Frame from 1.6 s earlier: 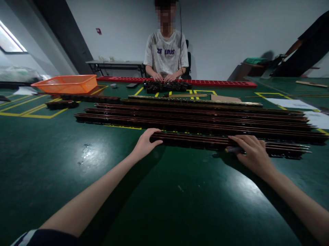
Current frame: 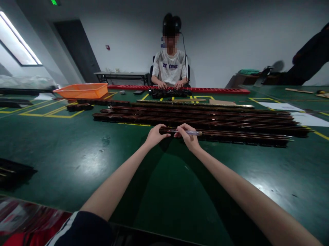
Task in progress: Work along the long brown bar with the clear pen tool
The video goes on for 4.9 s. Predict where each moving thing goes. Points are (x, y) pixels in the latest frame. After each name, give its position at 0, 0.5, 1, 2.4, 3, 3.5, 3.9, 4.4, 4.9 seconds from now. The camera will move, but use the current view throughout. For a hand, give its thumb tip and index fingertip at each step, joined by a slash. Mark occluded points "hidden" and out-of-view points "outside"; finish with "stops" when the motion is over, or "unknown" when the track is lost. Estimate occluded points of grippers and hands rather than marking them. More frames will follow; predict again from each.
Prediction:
right hand: (176, 127)/(177, 132) (173, 131)/(174, 135) (170, 129)/(173, 129) (171, 134)/(173, 136) (169, 135)/(169, 136) (170, 133)/(171, 136) (172, 132)/(173, 135) (172, 132)/(173, 135) (174, 131)/(175, 134)

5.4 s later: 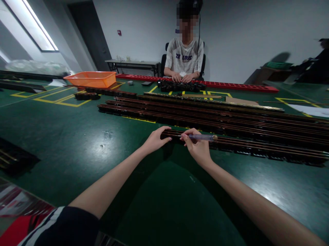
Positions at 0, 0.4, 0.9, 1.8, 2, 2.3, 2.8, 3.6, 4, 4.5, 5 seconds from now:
long brown bar with copper rods: (234, 146) (236, 146) (235, 145) (232, 144) (231, 145) (230, 145) (230, 145) stops
left hand: (170, 139)/(172, 129) (175, 138)/(170, 131) (174, 138)/(171, 131) (168, 136)/(167, 129) (168, 135)/(168, 128) (168, 135)/(168, 128) (168, 135)/(168, 128) (165, 135)/(173, 128) stops

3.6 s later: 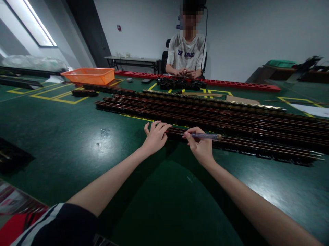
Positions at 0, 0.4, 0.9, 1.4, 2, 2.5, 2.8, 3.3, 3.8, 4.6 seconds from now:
clear pen tool: (202, 136) (204, 136) (202, 137) (201, 135) (201, 136) (203, 136) (205, 137) (206, 137) (206, 137) (210, 137)
left hand: (163, 134)/(172, 127) (163, 134)/(171, 127) (161, 134)/(170, 127) (162, 134)/(170, 127) (171, 136)/(171, 128) (176, 137)/(170, 129) (175, 136)/(170, 128) (172, 134)/(168, 128) stops
right hand: (185, 132)/(185, 136) (186, 132)/(187, 136) (183, 133)/(184, 135) (184, 132)/(184, 135) (184, 133)/(184, 135) (186, 133)/(185, 136) (187, 134)/(187, 136) (188, 133)/(188, 137) (188, 133)/(188, 137) (191, 133)/(191, 137)

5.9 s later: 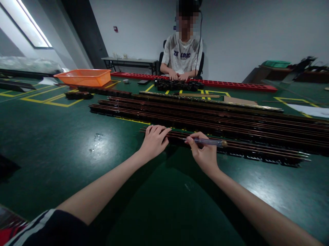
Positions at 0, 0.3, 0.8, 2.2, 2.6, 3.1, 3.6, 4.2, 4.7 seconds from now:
clear pen tool: (206, 141) (207, 142) (210, 141) (206, 141) (207, 140) (209, 141) (214, 142) (216, 142) (217, 143)
left hand: (166, 137)/(170, 130) (166, 137)/(170, 130) (166, 137)/(170, 131) (162, 136)/(171, 130) (170, 139)/(170, 131) (176, 139)/(170, 130) stops
right hand: (187, 137)/(188, 141) (188, 136)/(188, 141) (190, 136)/(190, 141) (187, 137)/(186, 140) (188, 136)/(188, 140) (191, 138)/(190, 141) (195, 138)/(193, 142) (195, 138)/(195, 142) (196, 138)/(196, 142)

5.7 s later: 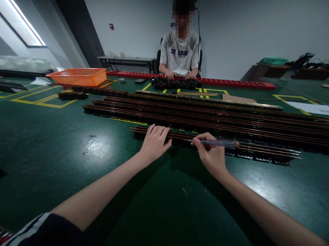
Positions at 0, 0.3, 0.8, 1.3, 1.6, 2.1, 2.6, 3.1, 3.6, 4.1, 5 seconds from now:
long brown bar with copper rods: (209, 143) (209, 143) (207, 143) (206, 143) (204, 142) (200, 141) (197, 141) (197, 141) (197, 141) (195, 141) (193, 140)
left hand: (170, 138)/(169, 130) (170, 138)/(169, 130) (169, 137)/(167, 130) (167, 138)/(169, 131) (166, 137)/(171, 130) (163, 137)/(171, 130) (161, 137)/(169, 130) (161, 137)/(170, 130) (161, 137)/(170, 131) (167, 139)/(168, 131) (169, 138)/(168, 130)

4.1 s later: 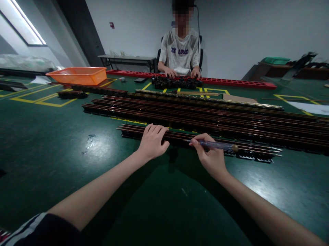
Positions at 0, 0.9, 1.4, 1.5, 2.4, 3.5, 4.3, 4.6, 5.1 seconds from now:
long brown bar with copper rods: (195, 141) (193, 140) (193, 140) (193, 140) (191, 139) (186, 139) stops

